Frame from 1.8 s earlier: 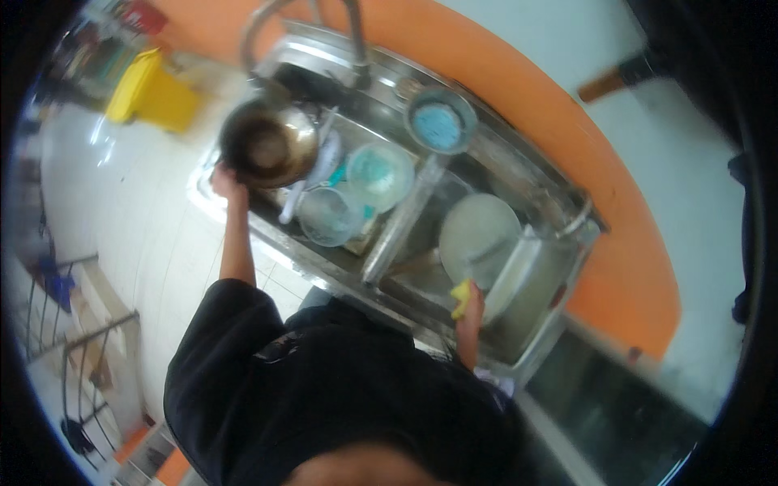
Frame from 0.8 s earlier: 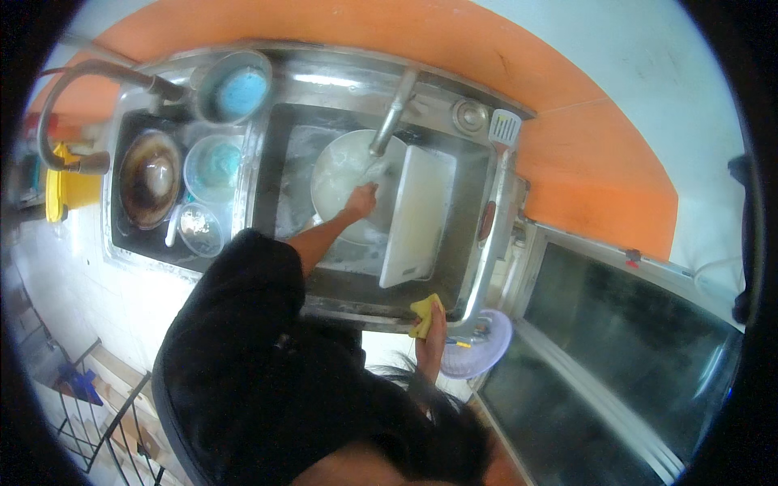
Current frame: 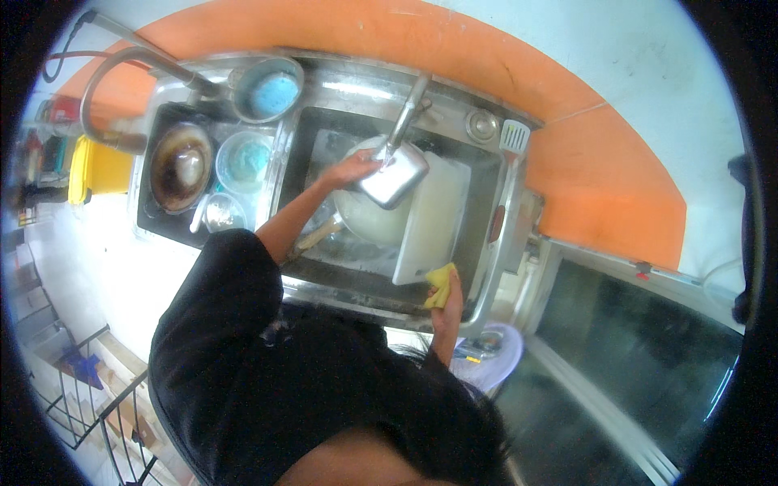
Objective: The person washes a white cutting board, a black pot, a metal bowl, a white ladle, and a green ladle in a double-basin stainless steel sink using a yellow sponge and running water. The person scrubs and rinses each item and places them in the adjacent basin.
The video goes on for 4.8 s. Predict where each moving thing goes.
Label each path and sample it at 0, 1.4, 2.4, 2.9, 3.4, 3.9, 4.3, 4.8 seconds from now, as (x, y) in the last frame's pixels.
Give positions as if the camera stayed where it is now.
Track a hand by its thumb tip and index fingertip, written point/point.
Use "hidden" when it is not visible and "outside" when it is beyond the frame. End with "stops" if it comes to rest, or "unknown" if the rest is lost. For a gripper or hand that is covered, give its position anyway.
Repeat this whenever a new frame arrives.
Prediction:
white cutting board: (433, 221) (433, 221) (394, 204) (397, 206) (398, 203) (384, 207) (379, 208) (347, 216)
yellow sponge: (439, 286) (441, 288) (420, 263) (416, 178) (416, 195) (415, 212) (414, 226) (279, 94)
square metal bowl: (391, 174) (357, 191) hidden hidden hidden hidden hidden hidden
left hand: (390, 161)/(389, 166) (398, 208)/(397, 193) (332, 167)/(333, 174) (350, 184)/(340, 183) (347, 175)/(354, 179) (336, 178)/(342, 186) (344, 178)/(347, 183) (338, 176)/(340, 183)
right hand: (454, 274)/(446, 270) (454, 276)/(449, 273) (426, 250)/(426, 248) (408, 175)/(420, 171) (438, 170)/(447, 168) (456, 176)/(461, 180) (413, 214)/(417, 220) (278, 112)/(281, 95)

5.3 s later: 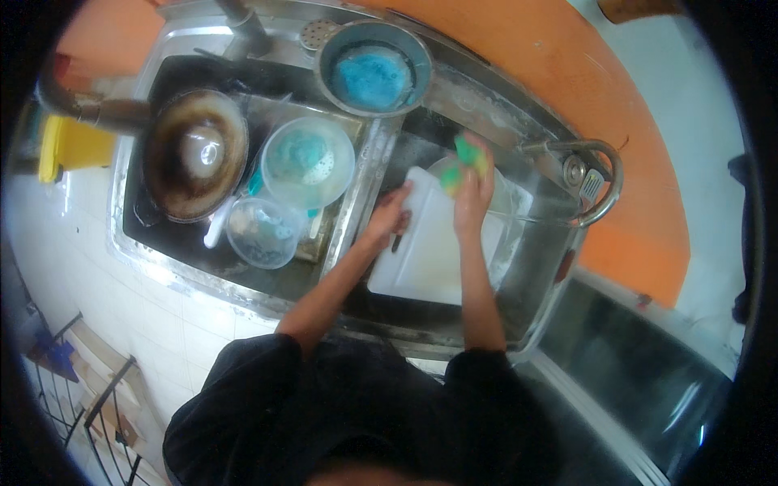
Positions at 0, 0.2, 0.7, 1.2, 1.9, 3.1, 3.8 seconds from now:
white cutting board: (438, 241) (448, 226) (460, 220) (460, 230) (459, 227) (447, 256) (439, 262)
yellow sponge: (463, 164) (447, 180) (449, 190) (458, 257) (430, 268) (416, 192) (460, 271)
left hand: (408, 181)/(413, 197) (415, 163)/(417, 177) (421, 153)/(420, 166) (419, 161)/(419, 168) (414, 152)/(413, 157) (362, 217)/(368, 223) (378, 202)/(380, 207)
right hand: (459, 165)/(466, 140) (443, 193)/(446, 171) (448, 202)/(460, 174) (455, 269)/(468, 243) (429, 283)/(439, 255) (418, 203)/(423, 178) (452, 282)/(468, 263)

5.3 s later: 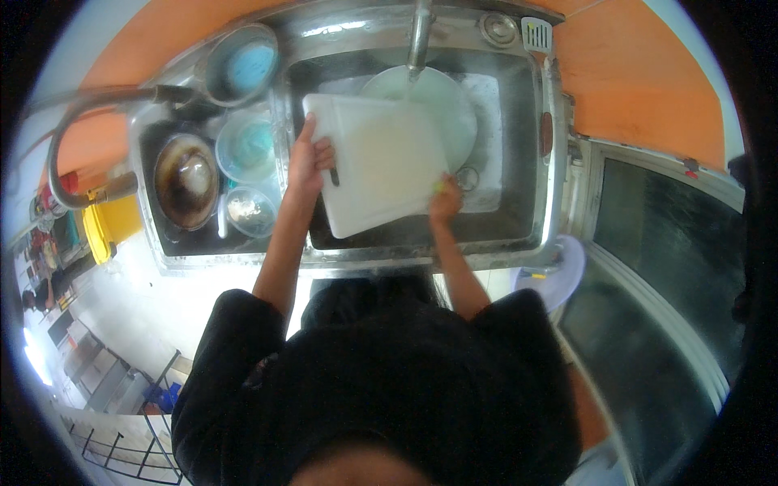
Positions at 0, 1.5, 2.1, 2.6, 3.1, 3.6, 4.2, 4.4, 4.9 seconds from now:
white cutting board: (379, 163) (380, 220) (363, 223) (366, 223) (402, 257) (373, 249) (326, 260) (332, 205) (421, 139)
yellow sponge: (440, 187) (438, 215) hidden hidden hidden hidden (247, 57) stops
left hand: (312, 116)/(325, 127) (381, 272)/(403, 265) (348, 290)/(364, 278) (347, 293)/(368, 278) (353, 315)/(373, 296) (369, 309)/(388, 288) (370, 281)/(362, 256) (350, 204)/(343, 190) (378, 82)/(387, 92)
right hand: (439, 189)/(444, 168) (434, 221)/(430, 210) (339, 234)/(340, 232) (308, 230)/(311, 224) (449, 205)/(457, 203) (421, 248)/(426, 241) (276, 65)/(284, 67) (392, 90)/(385, 88) (375, 69)/(366, 52)

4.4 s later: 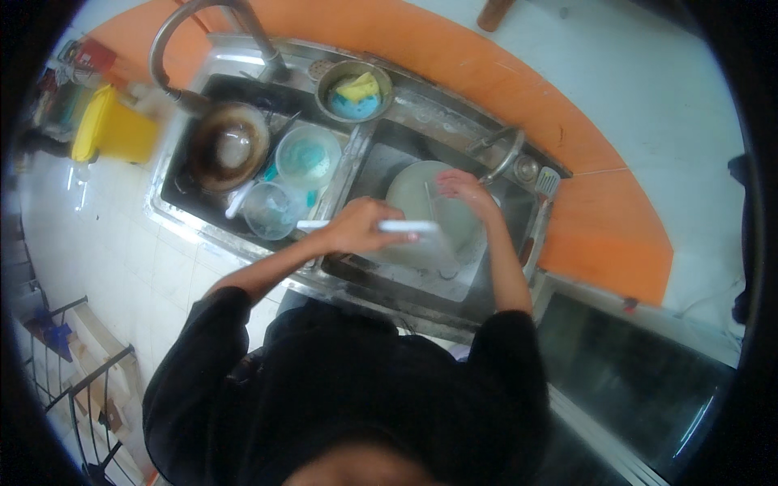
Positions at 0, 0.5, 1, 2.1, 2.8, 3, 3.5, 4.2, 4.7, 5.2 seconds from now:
white cutting board: (389, 237) (445, 223) (452, 216) (444, 229) (447, 225) (441, 226) (438, 229) (441, 225) (423, 206) (406, 206)
left hand: (407, 242)/(400, 231) (438, 170)/(439, 179) (457, 166)/(460, 176) (428, 203)/(431, 195) (268, 102)/(258, 89) (397, 208)/(391, 194) (433, 185)/(424, 200) (445, 183)/(436, 177) (417, 152)/(398, 175) (404, 157)/(383, 178)
right hand: (445, 180)/(438, 176) (441, 159)/(441, 143) (457, 178)/(451, 183) (429, 173)/(438, 168) (441, 168)/(449, 171) (443, 159)/(451, 163) (445, 155)/(453, 154) (447, 194)/(441, 197) (454, 176)/(441, 183) (468, 214)/(473, 211)

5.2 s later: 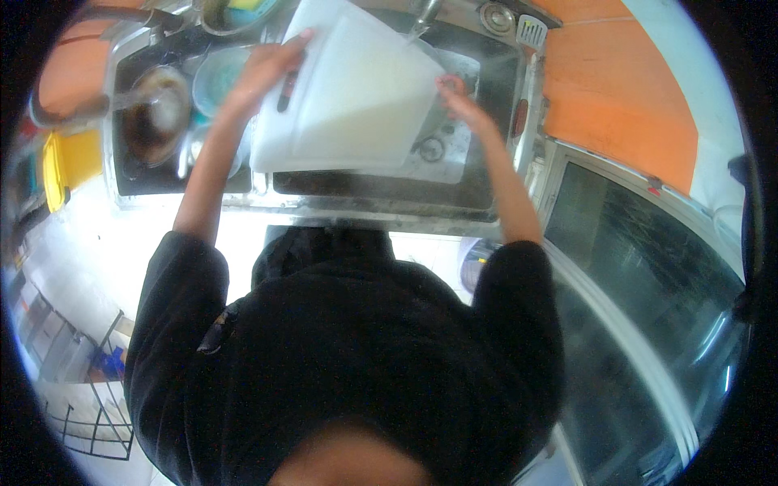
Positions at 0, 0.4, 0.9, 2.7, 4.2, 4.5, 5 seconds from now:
white cutting board: (346, 91) (336, 77) (400, 96) (324, 79) (462, 218) (480, 211) (454, 205)
left hand: (306, 37)/(292, 70) (241, 45)/(257, 65) (290, 65)/(306, 80) (267, 96)/(267, 79) (371, 205)/(384, 200) (426, 202)/(441, 198) (406, 210)/(429, 209)
right hand: (435, 82)/(445, 77) (424, 56)/(417, 60) (495, 89)/(497, 83) (434, 93)/(392, 101) (522, 269)/(516, 257) (505, 273)/(504, 262) (533, 184)/(538, 178)

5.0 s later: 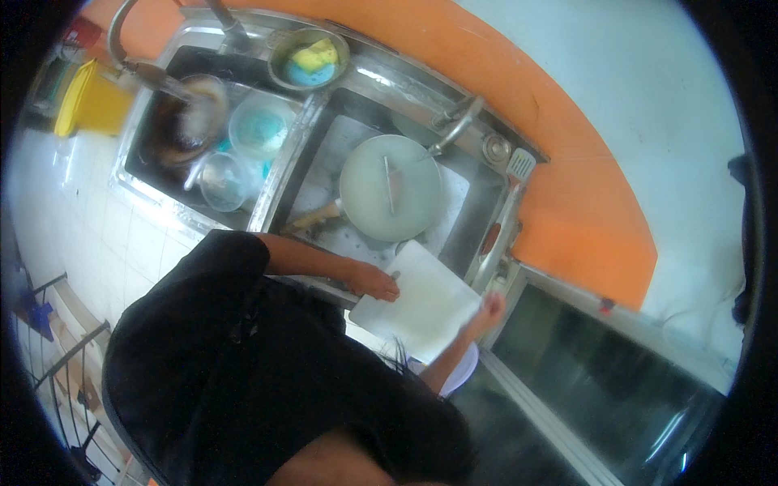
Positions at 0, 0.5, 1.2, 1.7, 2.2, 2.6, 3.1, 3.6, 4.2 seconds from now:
white cutting board: (416, 301) (395, 277) (395, 277) hidden hidden hidden hidden hidden hidden
black pot with browned interior: (188, 119) (188, 119) (188, 119) (201, 119) (192, 125) (188, 124) (182, 106) (189, 104) (174, 124)
left hand: (371, 297)/(391, 301) (280, 223)/(282, 208) (210, 253)/(209, 243) (159, 152)/(151, 155) (155, 156)/(163, 164) (150, 144)/(157, 153) (147, 105)/(157, 113) (145, 80)/(153, 80) (129, 99)/(134, 111)
right hand: (489, 297)/(494, 293) (466, 135)/(468, 126) (485, 97)/(486, 89) (335, 160)/(333, 149) (170, 131)/(180, 112) (191, 147)/(202, 131) (183, 113)/(181, 116) (181, 113)/(187, 110) (161, 91)/(167, 89)

